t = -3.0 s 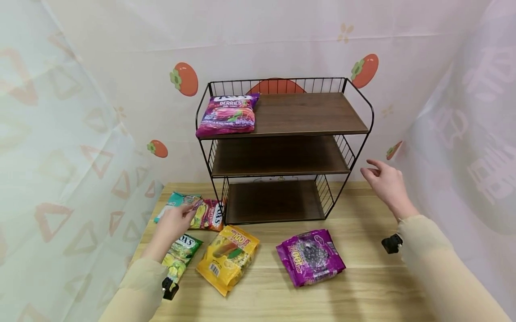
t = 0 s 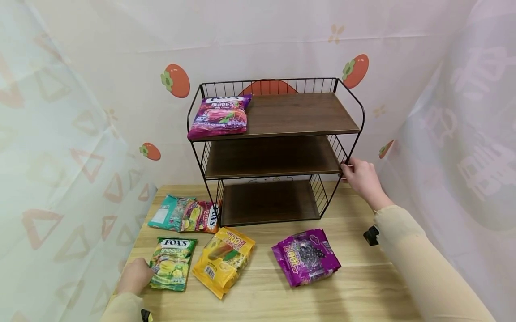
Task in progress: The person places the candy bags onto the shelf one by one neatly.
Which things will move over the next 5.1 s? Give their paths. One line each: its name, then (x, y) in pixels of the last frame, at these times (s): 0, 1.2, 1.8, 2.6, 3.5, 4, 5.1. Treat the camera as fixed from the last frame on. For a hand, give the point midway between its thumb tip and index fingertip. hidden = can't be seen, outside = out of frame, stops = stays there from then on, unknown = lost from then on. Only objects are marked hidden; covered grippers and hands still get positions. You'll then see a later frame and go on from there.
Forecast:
green Fox's candy bag: hidden (178, 247) (188, 241) (201, 238) (214, 231) (222, 228) (238, 221)

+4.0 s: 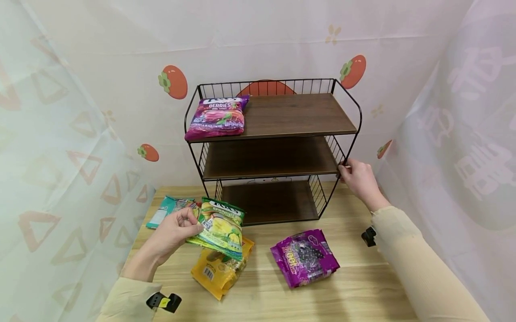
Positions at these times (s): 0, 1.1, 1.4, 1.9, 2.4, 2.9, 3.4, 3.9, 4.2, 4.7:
green Fox's candy bag: (219, 229) (235, 222) (240, 220) (247, 216) (255, 211) (260, 205) (265, 201) (270, 194) (273, 191) (278, 184)
left hand: (194, 229) (208, 224) (212, 221) (219, 218) (226, 212) (230, 208) (235, 203) (238, 196) (240, 193) (245, 186)

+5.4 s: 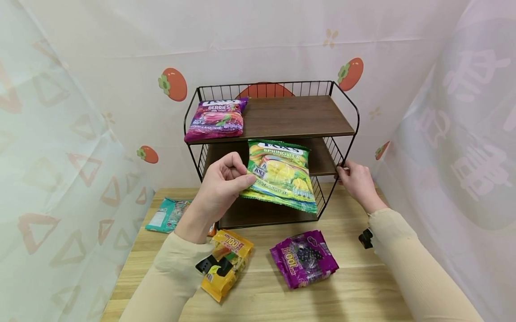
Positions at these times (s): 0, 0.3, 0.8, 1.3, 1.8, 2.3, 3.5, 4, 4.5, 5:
green Fox's candy bag: (280, 175) (281, 173) (285, 169) (287, 161) (290, 151) (290, 144) (302, 130) (304, 128) (308, 122) (310, 119)
left hand: (246, 177) (247, 175) (250, 170) (253, 163) (257, 152) (259, 146) (278, 127) (285, 130) (292, 130) (295, 128)

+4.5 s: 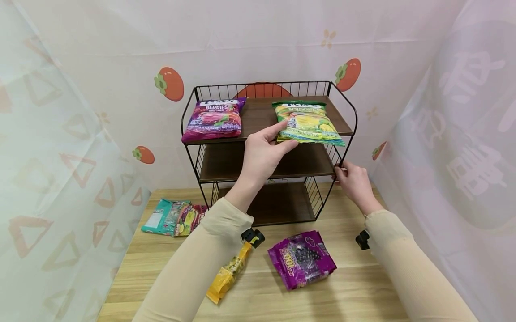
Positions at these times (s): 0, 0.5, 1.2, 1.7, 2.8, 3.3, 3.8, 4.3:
green Fox's candy bag: (306, 123) (308, 119) (313, 115) (313, 111) stops
left hand: (291, 130) (294, 128) (295, 126) (296, 125) (290, 133) (278, 156) (261, 179) (243, 198)

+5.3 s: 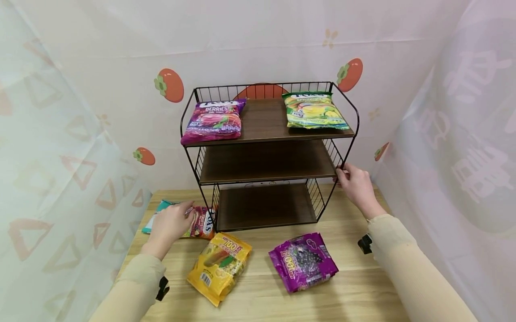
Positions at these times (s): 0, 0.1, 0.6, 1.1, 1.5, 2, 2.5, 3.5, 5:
red Fox's fruits candy bag: (198, 222) (198, 222) (198, 222) (198, 222) (198, 222) (201, 219) (198, 222) (195, 228) (194, 242)
left hand: (189, 207) (186, 207) (180, 212) (175, 217) (177, 218) (184, 219) (183, 221) (173, 220) (176, 242)

